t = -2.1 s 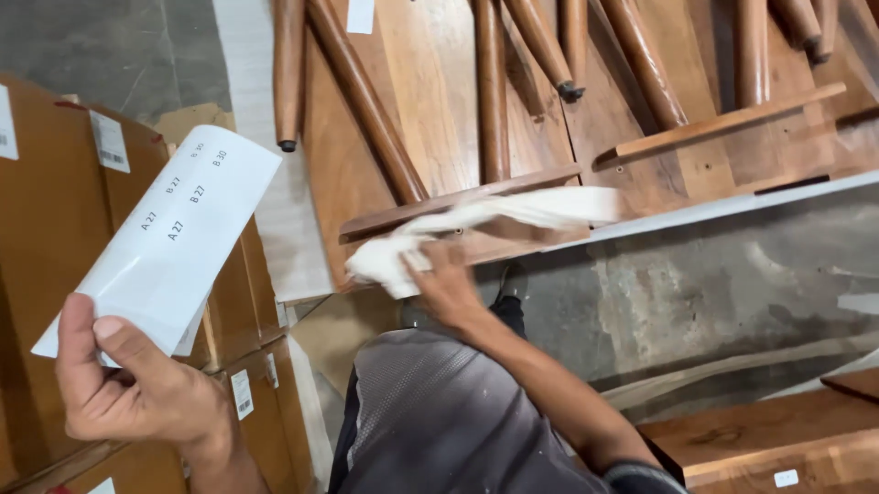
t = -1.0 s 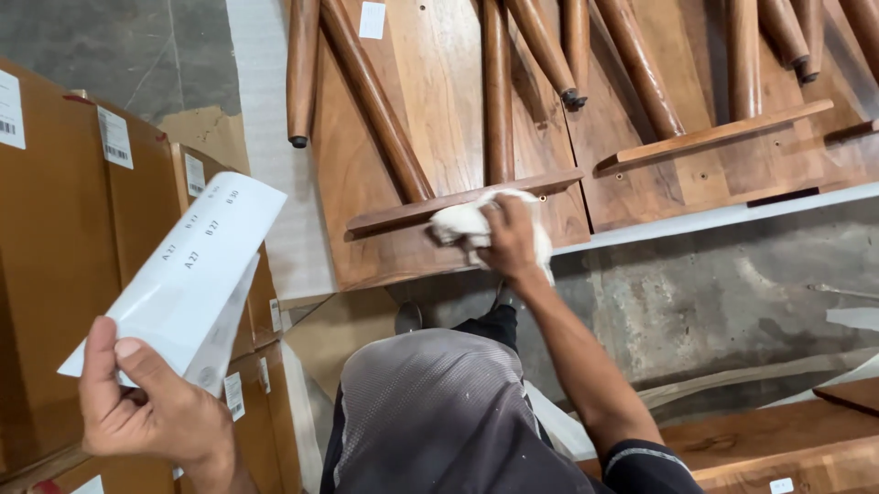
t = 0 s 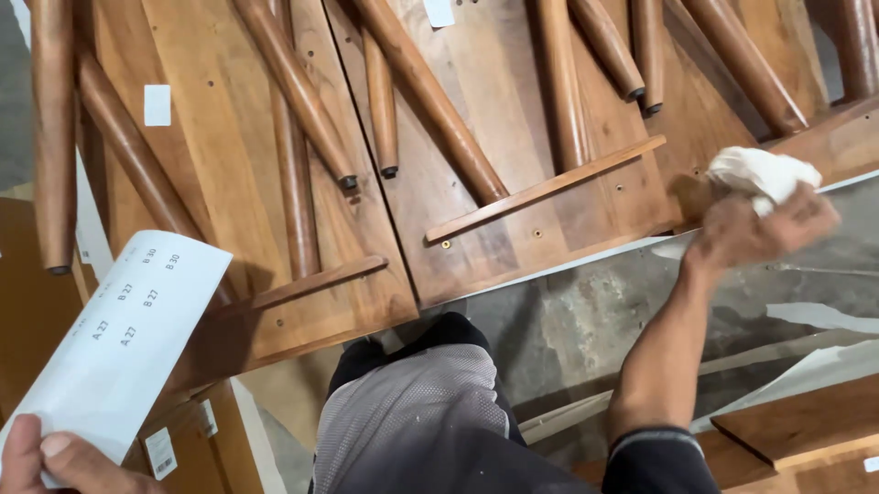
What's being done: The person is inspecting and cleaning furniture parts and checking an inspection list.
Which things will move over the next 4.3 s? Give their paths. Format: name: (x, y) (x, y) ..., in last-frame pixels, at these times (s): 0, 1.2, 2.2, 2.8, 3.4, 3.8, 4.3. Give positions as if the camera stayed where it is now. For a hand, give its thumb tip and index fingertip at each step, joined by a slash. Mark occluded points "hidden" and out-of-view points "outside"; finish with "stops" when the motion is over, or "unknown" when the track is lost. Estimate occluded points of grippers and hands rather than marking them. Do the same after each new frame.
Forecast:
white sheet of printed labels: (117, 343) (176, 274) (184, 246) (161, 246) (181, 170) outside (816, 3)
white cleaning rag: (762, 176) (638, 243) (512, 244) (525, 255) (754, 258) (850, 165) (780, 189)
left hand: (57, 440)/(14, 421) (108, 340)/(91, 308) (117, 306)/(105, 279) (90, 304)/(85, 279) (170, 264)/(136, 243) (613, 157)/(637, 125) (779, 97)/(807, 62)
right hand: (755, 184)/(782, 179) (569, 270)/(586, 246) (507, 223)/(528, 211) (456, 275)/(457, 257) (835, 269)/(842, 251) outside (838, 112)/(828, 122)

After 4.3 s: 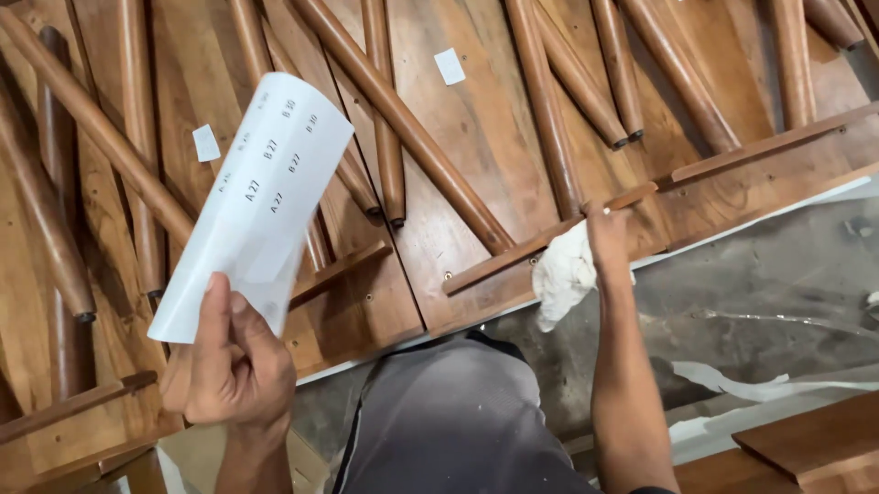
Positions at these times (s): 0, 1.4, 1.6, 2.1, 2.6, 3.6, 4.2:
white sheet of printed labels: (254, 209) (293, 219) (308, 217) (312, 238) (286, 246) (322, 213) (483, 191)
white cleaning rag: (564, 272) (532, 283) (488, 293) (582, 250) (561, 273) (698, 291) (742, 181)
left hand: (226, 291)/(209, 272) (256, 280)/(244, 257) (265, 276)/(259, 258) (271, 292)/(259, 275) (248, 296)/(236, 280) (276, 271)/(272, 250) (479, 254)/(462, 236)
right hand: (596, 201)/(602, 206) (492, 287)/(524, 267) (495, 306)/(499, 280) (585, 234)/(631, 222) (583, 269)/(602, 248) (714, 309)/(752, 296) (726, 184)/(752, 162)

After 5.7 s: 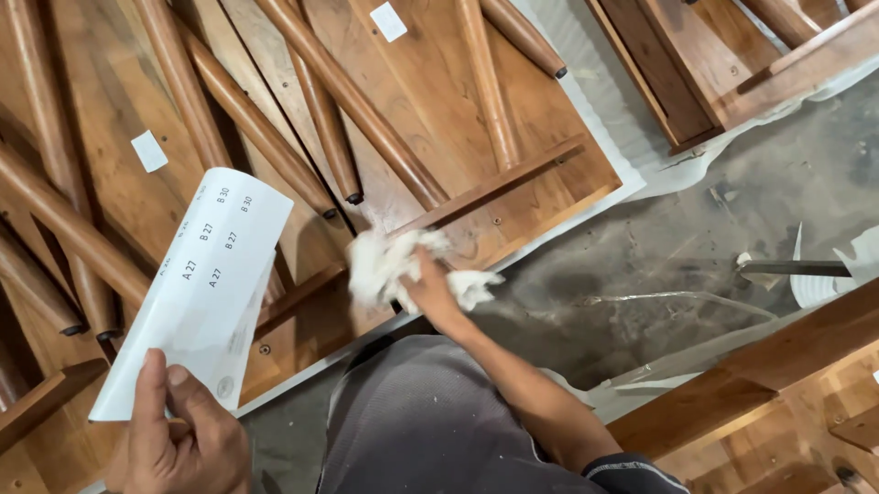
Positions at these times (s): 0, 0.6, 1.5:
white sheet of printed labels: (195, 294) (201, 330) outside
white cleaning rag: (398, 268) (680, 151) (443, 347)
left hand: (171, 370)/(152, 352) (183, 412)/(169, 390) outside
right hand: (405, 279)/(413, 252) (660, 182)/(679, 156) (458, 338)/(424, 328)

